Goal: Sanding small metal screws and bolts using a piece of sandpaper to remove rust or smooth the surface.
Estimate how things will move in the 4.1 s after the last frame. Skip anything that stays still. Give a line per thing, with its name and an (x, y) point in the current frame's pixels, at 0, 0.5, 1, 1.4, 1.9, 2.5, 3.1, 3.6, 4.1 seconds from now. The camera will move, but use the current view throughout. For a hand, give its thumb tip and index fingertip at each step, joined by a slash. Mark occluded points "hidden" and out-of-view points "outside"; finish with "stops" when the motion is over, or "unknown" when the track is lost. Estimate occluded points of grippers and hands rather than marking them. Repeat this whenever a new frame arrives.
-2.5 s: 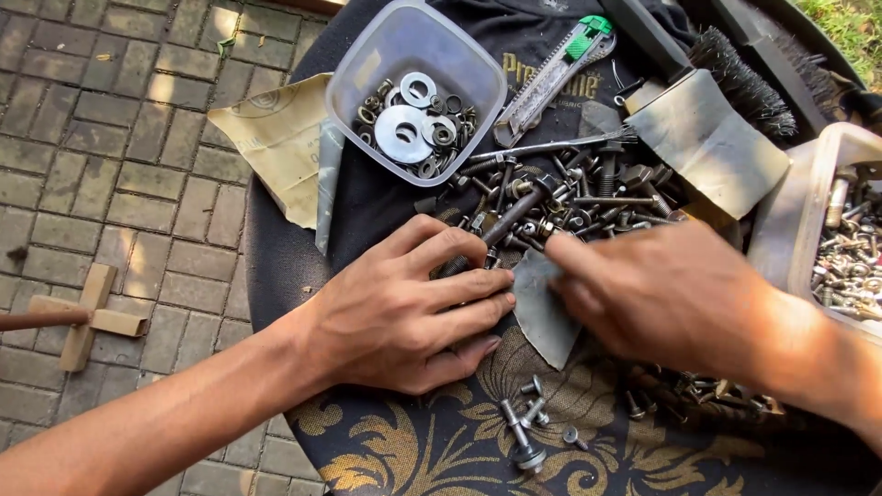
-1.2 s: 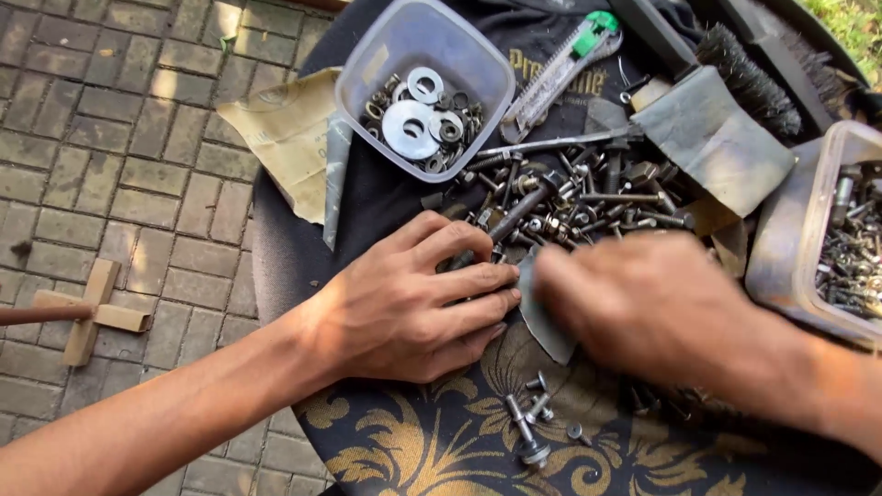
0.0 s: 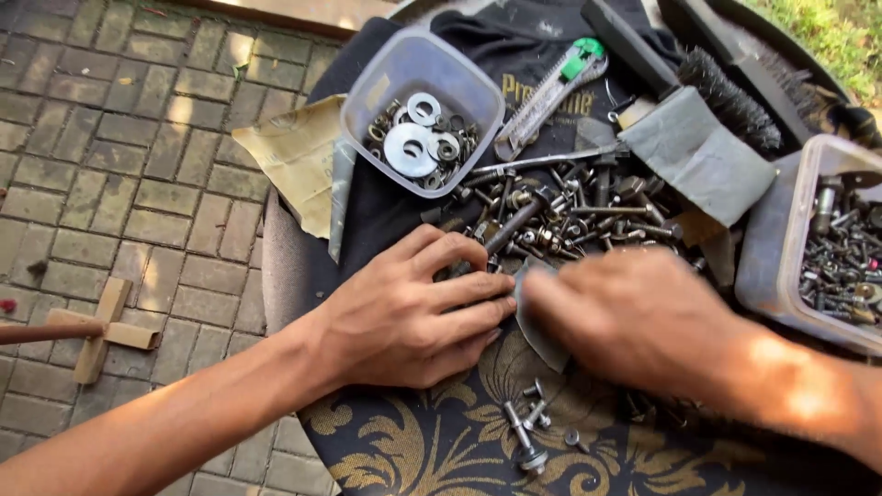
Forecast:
small grey sandpaper piece: (537, 320) (545, 316) (537, 281) (546, 320) (535, 286) (532, 289) (543, 322) stops
left hand: (499, 327)/(515, 305) (500, 326)/(513, 306) (499, 327)/(506, 310) (500, 327)/(516, 305) (492, 325)/(487, 316) (492, 324)/(505, 313) stops
right hand: (541, 313)/(558, 307) (546, 265)/(572, 275) (523, 330)/(535, 319) (541, 274)/(568, 276) (523, 341)/(528, 317) (525, 338)/(545, 317) (532, 284)/(573, 285) (522, 320)/(550, 306) (531, 320)/(556, 296)

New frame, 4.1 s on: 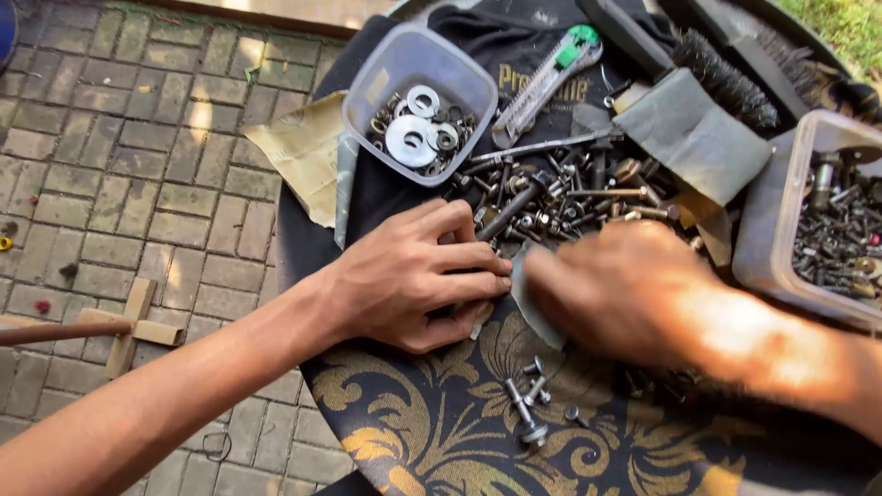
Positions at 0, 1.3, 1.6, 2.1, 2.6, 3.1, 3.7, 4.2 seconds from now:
small grey sandpaper piece: (532, 300) (531, 299) (535, 305) (537, 304) (536, 272) (541, 298) stops
right hand: (532, 302)/(556, 278) (529, 305)/(555, 289) (536, 283)/(570, 274) (532, 283)/(568, 273) (536, 322)/(549, 309) (539, 259)/(579, 264) (543, 257)/(581, 264) (528, 284)/(563, 276)

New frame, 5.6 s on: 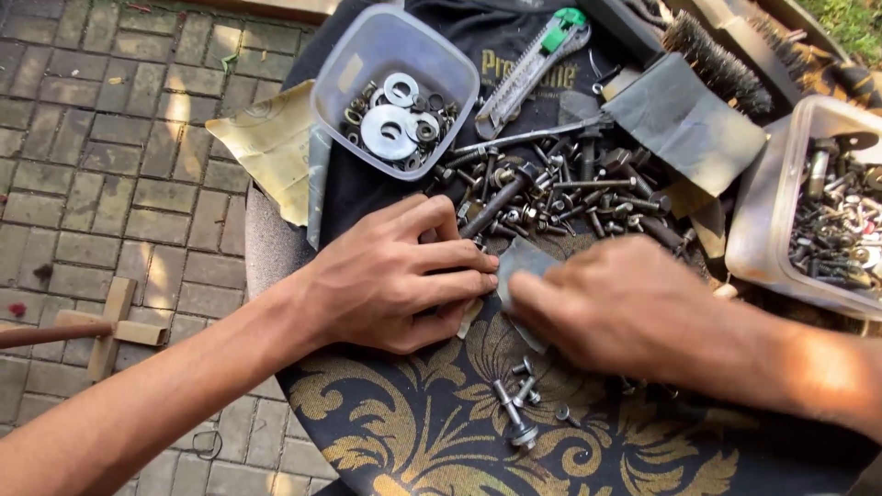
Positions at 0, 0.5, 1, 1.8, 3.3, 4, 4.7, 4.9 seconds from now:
small grey sandpaper piece: (521, 276) (518, 276) (530, 299) (531, 297) (527, 298) (533, 300) (523, 285) (534, 299)
right hand: (512, 313)/(544, 303) (515, 309)/(545, 297) (526, 252)/(574, 257) (515, 294)/(546, 283) (514, 297)/(552, 285) (524, 243)/(569, 251) (513, 312)/(550, 302) (535, 250)/(575, 260)

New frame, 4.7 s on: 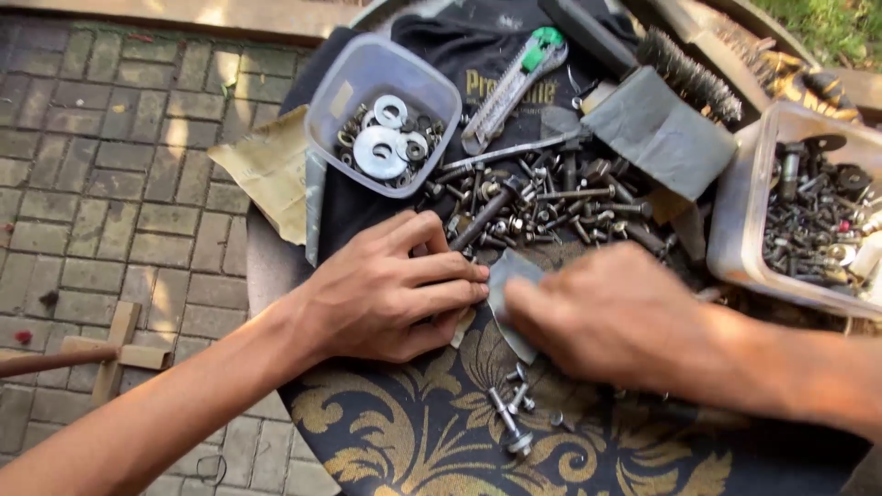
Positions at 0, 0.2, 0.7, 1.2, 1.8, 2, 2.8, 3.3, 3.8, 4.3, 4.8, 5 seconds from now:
small grey sandpaper piece: (511, 295) (522, 307) (516, 311) (510, 286) (511, 286) (513, 311) (521, 311) (511, 293) (510, 298) (519, 311) stops
right hand: (506, 321)/(540, 310) (525, 261)/(564, 269) (509, 283)/(545, 282) (493, 323)/(532, 319) (499, 318)/(540, 312) (513, 295)/(548, 292) (516, 262)/(558, 268) (498, 310)/(537, 304) (497, 308)/(544, 309) (512, 260)/(556, 264) (517, 279)/(522, 268) (524, 281)/(512, 267)

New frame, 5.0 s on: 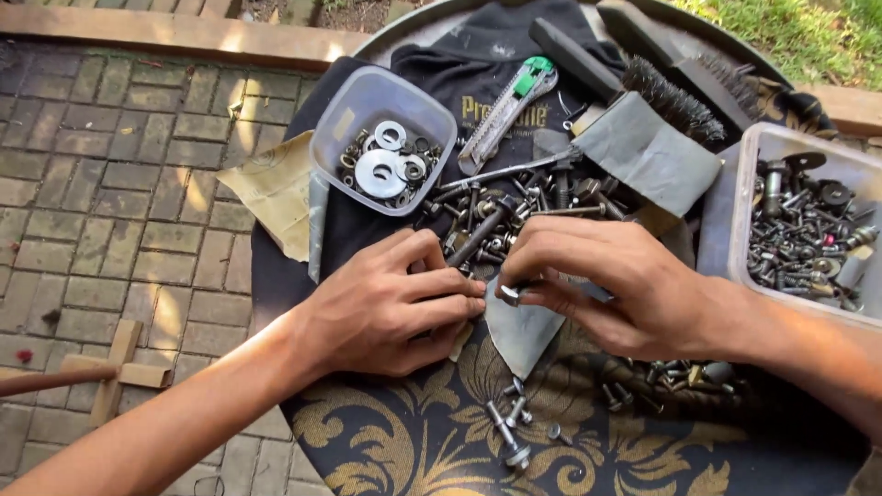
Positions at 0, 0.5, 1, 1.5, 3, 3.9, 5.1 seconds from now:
small hex-head bolt: (507, 293) (531, 300) (503, 300) (520, 307) hidden (543, 434) (543, 434)
thin dark screw: hidden hidden hidden hidden (524, 291) (524, 291) (491, 286)
left hand: (472, 322)/(481, 308) (475, 324)/(483, 310) (475, 325)/(483, 311) (469, 315)/(475, 295) (442, 290)/(447, 284) (435, 317)/(438, 298) (468, 286)/(463, 269)
right hand: (518, 297)/(506, 284) (534, 297)/(530, 323) (512, 307)/(517, 302) (512, 323)/(535, 304) (532, 336)/(568, 328) (495, 333)/(525, 305) (537, 249)/(557, 224)

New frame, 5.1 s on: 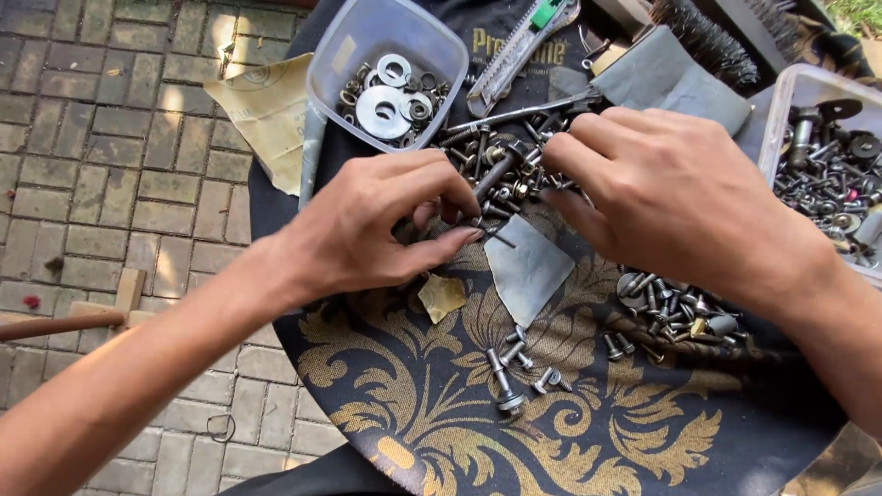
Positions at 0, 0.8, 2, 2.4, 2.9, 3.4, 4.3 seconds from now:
short steel bolt: (546, 139) (522, 258) (516, 221) hidden hidden hidden hidden
small grey sandpaper piece: (526, 270) (520, 284) (520, 275) (516, 244) (511, 275) (518, 276) (519, 275)
left hand: (474, 232)/(469, 215) (476, 243)/(496, 252) (470, 229)/(479, 248) (475, 236)/(485, 251) (476, 241)/(483, 253) stops
right hand: (546, 196)/(570, 169) (541, 265)/(519, 251) (521, 223)/(540, 222) (513, 281)/(511, 272) (537, 276)/(530, 257) (530, 240)/(545, 233) (537, 242)/(549, 231)

